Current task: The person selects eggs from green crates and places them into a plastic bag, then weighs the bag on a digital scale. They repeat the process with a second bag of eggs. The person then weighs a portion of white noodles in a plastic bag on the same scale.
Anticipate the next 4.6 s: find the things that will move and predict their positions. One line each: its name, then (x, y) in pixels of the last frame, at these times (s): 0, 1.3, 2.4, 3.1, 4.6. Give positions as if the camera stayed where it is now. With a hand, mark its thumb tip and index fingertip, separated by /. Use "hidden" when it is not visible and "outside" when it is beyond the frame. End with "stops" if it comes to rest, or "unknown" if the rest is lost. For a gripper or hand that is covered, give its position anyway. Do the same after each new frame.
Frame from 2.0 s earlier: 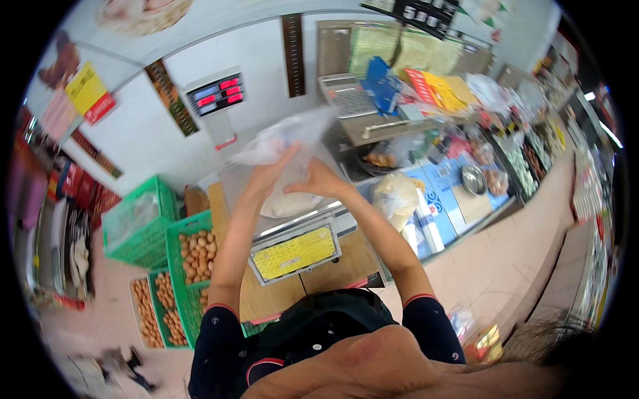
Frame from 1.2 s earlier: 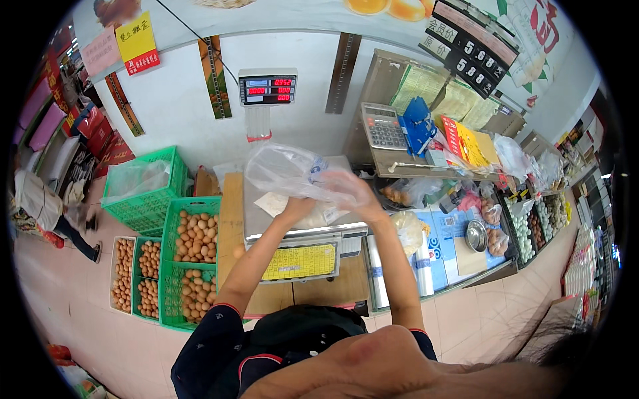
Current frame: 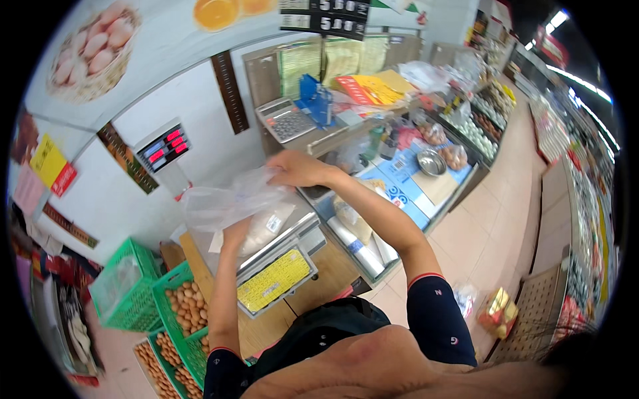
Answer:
small plastic bag of white food: (260, 221) (244, 237) (249, 230) (259, 228) (414, 193)
left hand: (252, 207)/(245, 197) (242, 204)/(246, 209) (245, 209)/(241, 206) (235, 210)/(228, 197) (346, 286)/(345, 282)
right hand: (269, 185)/(271, 179) (249, 217)/(250, 214) (256, 197)/(249, 195) (241, 206)/(242, 202) (425, 173)/(421, 181)

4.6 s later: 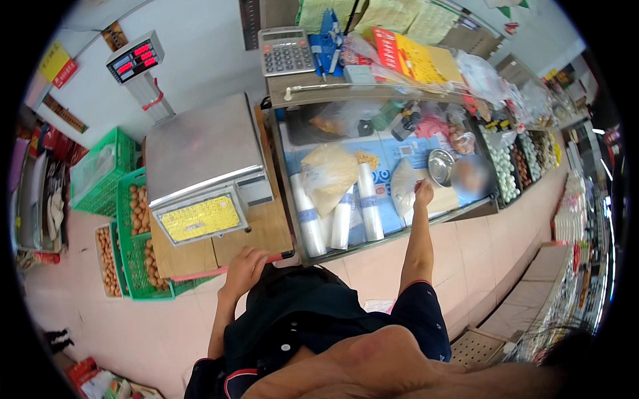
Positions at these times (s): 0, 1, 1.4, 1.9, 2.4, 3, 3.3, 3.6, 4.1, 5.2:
large plastic bag of yellow grain: (327, 175) (330, 175) (336, 171) (334, 167) (329, 170) (327, 187) (344, 191) (339, 181) (189, 160) (170, 154)
left hand: (265, 259)/(266, 254) (320, 182)/(316, 180) (335, 170)/(326, 150) (302, 144)/(302, 139) (336, 167)/(333, 159) (306, 183)/(315, 190) (303, 184)/(334, 192) (305, 197)/(333, 183) (183, 182)/(190, 161) (184, 132)/(173, 117)
right hand: (427, 175)/(418, 181) (351, 159)/(351, 153) (358, 174)/(352, 167) (359, 192)/(381, 166) (328, 162)/(333, 150) (347, 153)/(347, 152) (375, 150)/(364, 153) (430, 153)/(399, 164) (221, 64)/(213, 71) (179, 84)/(181, 83)

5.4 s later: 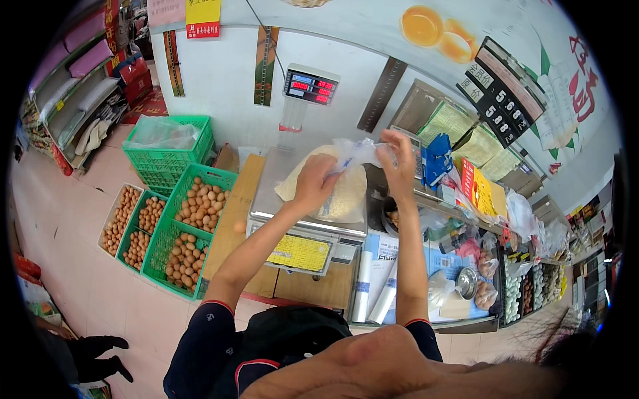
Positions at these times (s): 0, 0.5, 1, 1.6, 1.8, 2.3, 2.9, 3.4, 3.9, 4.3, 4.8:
large plastic bag of yellow grain: (327, 185) (340, 195) (334, 197) (327, 190) (328, 187) (325, 188) (329, 192) (326, 181) (322, 179) (327, 179) (324, 186)
left hand: (338, 176)/(336, 164) (365, 189)/(387, 165) (344, 174)/(363, 145) (321, 162)/(321, 155) (310, 132)/(298, 127) (362, 159)/(364, 121) (338, 152)/(328, 157) (316, 133)/(313, 138) (317, 127)/(313, 134) (324, 131)/(318, 140) (329, 159)/(321, 162)
right hand: (371, 151)/(379, 138) (366, 185)/(370, 177) (372, 182)/(381, 169) (380, 191)/(380, 184) (394, 176)/(403, 170) (391, 140)/(391, 148) (339, 169)/(362, 151) (285, 221)/(306, 196) (287, 242)/(292, 223) (296, 243)/(298, 228) (347, 194)/(370, 179)

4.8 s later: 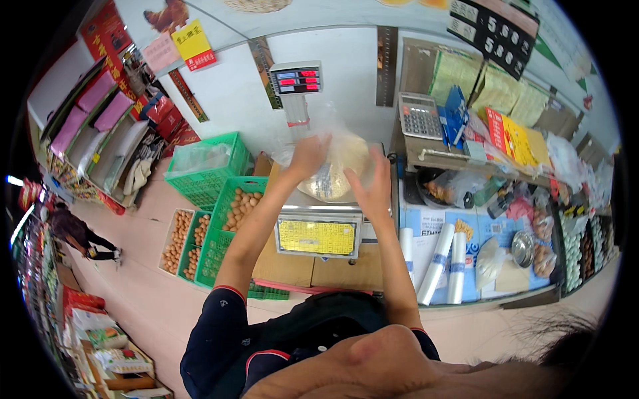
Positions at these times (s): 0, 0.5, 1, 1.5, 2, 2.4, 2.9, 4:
left hand: (331, 141)/(328, 146) (337, 152)/(335, 148) (333, 156)/(334, 156) (334, 134)/(326, 113) (345, 138)/(343, 134) (348, 144)/(355, 130) (345, 144)/(345, 135) (337, 141)/(340, 149)
right hand: (350, 170)/(371, 150) (370, 124)/(358, 132) (355, 132)/(354, 133) (352, 132)/(354, 133) (345, 134)/(350, 135) (343, 145)/(345, 136) (351, 133)/(352, 130) (342, 146)/(352, 150)

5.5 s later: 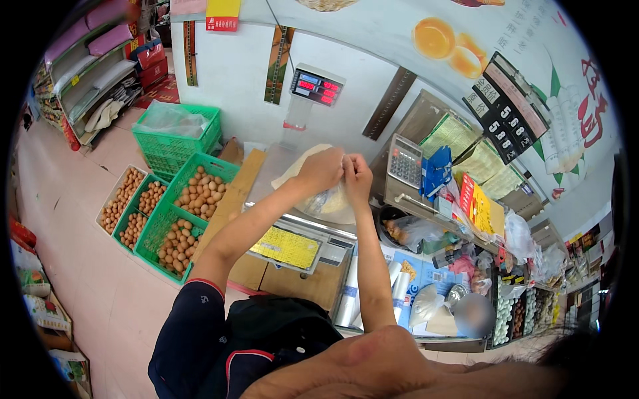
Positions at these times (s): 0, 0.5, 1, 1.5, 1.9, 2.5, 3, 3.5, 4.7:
left hand: (339, 168)/(337, 162) (336, 167)/(333, 170) (326, 168)/(330, 166) (297, 169)/(295, 166) (267, 279)/(268, 261) (289, 271)/(295, 245) (288, 269)/(292, 244) (275, 293)/(266, 287) (283, 290)/(280, 284)
right hand: (347, 158)/(344, 162) (344, 160)/(345, 164) (342, 177)/(346, 171) (363, 188)/(367, 192) (314, 268)/(320, 261) (303, 271)/(312, 260) (303, 272)/(312, 259) (306, 269)/(313, 264) (329, 247)/(326, 249)

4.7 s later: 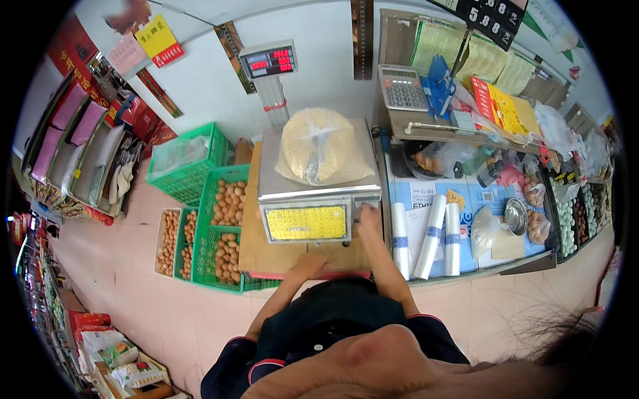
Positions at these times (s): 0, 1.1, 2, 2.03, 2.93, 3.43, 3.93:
long roll of plastic bags: (430, 236) (430, 236) (432, 231) (431, 232) (427, 235) (395, 242) (367, 268)
short roll of plastic bags: (452, 239) (452, 239) (452, 239) (452, 239) (452, 239) (445, 236) (405, 239)
left hand: (330, 265)/(325, 259) (335, 190)/(327, 153) (343, 204)/(348, 170) (342, 212)/(348, 180) (414, 250)/(405, 233) (417, 270)/(413, 240) (392, 288)/(381, 261)
right hand: (362, 204)/(359, 207) (344, 164)/(359, 138) (409, 265)/(425, 258) (414, 268)/(430, 261) (426, 265)/(425, 248) (436, 253)/(451, 243) (398, 254)/(415, 240)

